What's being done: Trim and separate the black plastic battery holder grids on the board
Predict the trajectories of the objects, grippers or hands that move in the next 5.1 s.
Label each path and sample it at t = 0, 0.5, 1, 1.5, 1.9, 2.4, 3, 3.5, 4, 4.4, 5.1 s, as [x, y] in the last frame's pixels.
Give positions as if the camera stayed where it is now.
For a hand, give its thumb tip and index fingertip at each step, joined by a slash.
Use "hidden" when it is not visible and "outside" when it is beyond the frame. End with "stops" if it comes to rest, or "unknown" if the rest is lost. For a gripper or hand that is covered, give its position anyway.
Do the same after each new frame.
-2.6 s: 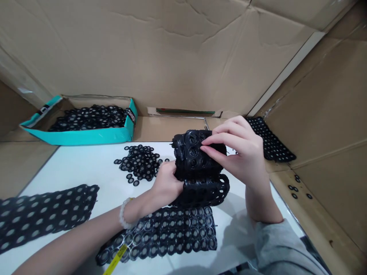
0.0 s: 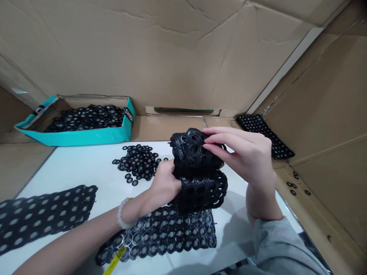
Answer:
left hand: [197, 181]/[192, 178] [197, 180]/[194, 172] [199, 179]/[195, 173] [198, 179]/[193, 176] [196, 178]/[192, 174] [199, 179]/[194, 176] [194, 180]/[193, 178] [197, 177]/[193, 167] [199, 180]/[195, 172] [198, 179]/[195, 172] [191, 183]/[194, 180]
right hand: [210, 148]/[204, 147] [210, 147]/[206, 136] [215, 144]/[210, 139] [220, 144]/[212, 146] [240, 210]/[221, 191] [208, 147]/[202, 133] [216, 140]/[216, 144] [221, 145]/[218, 150] [200, 142]/[193, 134] [208, 138]/[204, 139] [199, 147]/[192, 144]

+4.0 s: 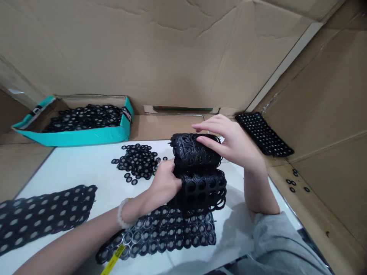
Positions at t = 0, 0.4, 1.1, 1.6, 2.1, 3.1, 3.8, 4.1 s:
stack of black perforated grid sheets: [198, 170] [199, 170] [199, 171] [201, 174] [201, 174] [202, 175] stops
left hand: [198, 179]/[195, 171] [197, 178]/[194, 171] [190, 182]/[193, 179] [189, 183]/[194, 179] [191, 183]/[197, 176] [191, 184]/[191, 180] [190, 186]/[196, 179] [191, 185]/[195, 180]
right hand: [199, 141]/[192, 133] [207, 137]/[202, 138] [197, 145]/[191, 143] [214, 152]/[207, 153] [225, 148]/[212, 146] [196, 142]/[192, 143] [199, 145]/[198, 145] [204, 146]/[206, 148]

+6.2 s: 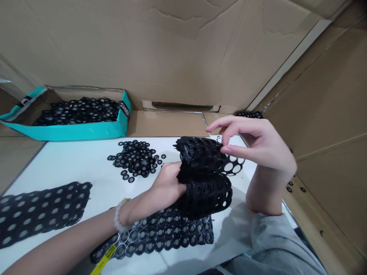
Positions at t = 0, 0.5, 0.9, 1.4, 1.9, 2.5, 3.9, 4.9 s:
right hand: [223, 151]/[226, 152] [204, 147]/[205, 147] [213, 140]/[205, 140] [219, 153]/[215, 149] [242, 153]/[228, 169] [199, 144]/[192, 139] [203, 142]/[204, 141] [216, 141]/[217, 144]

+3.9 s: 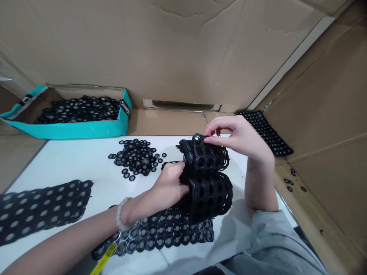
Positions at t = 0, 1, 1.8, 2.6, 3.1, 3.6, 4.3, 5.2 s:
right hand: [204, 140]/[206, 140] [218, 139]/[218, 143] [208, 141]/[206, 142] [229, 160]/[225, 157] [210, 151]/[210, 148] [212, 149]/[206, 140] [229, 166]/[211, 149] [208, 150]/[201, 152]

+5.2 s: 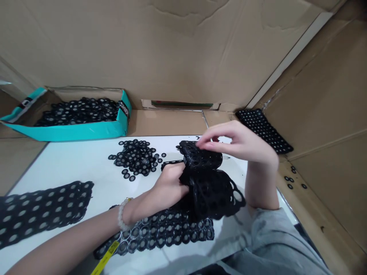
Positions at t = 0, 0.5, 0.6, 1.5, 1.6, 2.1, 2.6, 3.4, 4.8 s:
right hand: [206, 149]/[198, 151] [210, 144]/[207, 144] [225, 155]/[220, 154] [201, 152]/[191, 145] [203, 153]/[192, 143] [216, 153]/[202, 152] [206, 152]/[194, 145] [199, 151]/[194, 144] [226, 171]/[225, 168]

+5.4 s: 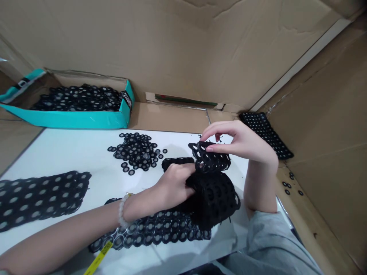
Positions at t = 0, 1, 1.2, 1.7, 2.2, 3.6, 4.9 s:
stack of black perforated grid sheets: [210, 185] [211, 185] [210, 185] [212, 185] [212, 185] [211, 187] [189, 127]
left hand: [189, 185]/[198, 182] [189, 185]/[205, 175] [192, 183]/[208, 171] [191, 183]/[204, 178] [194, 182]/[210, 170] [195, 183]/[212, 172] [168, 104]/[174, 101]
right hand: [207, 151]/[203, 146] [233, 167]/[227, 159] [256, 205]/[244, 191] [213, 152]/[204, 146] [206, 147]/[195, 142] [236, 136]/[210, 132] [209, 138]/[207, 130]

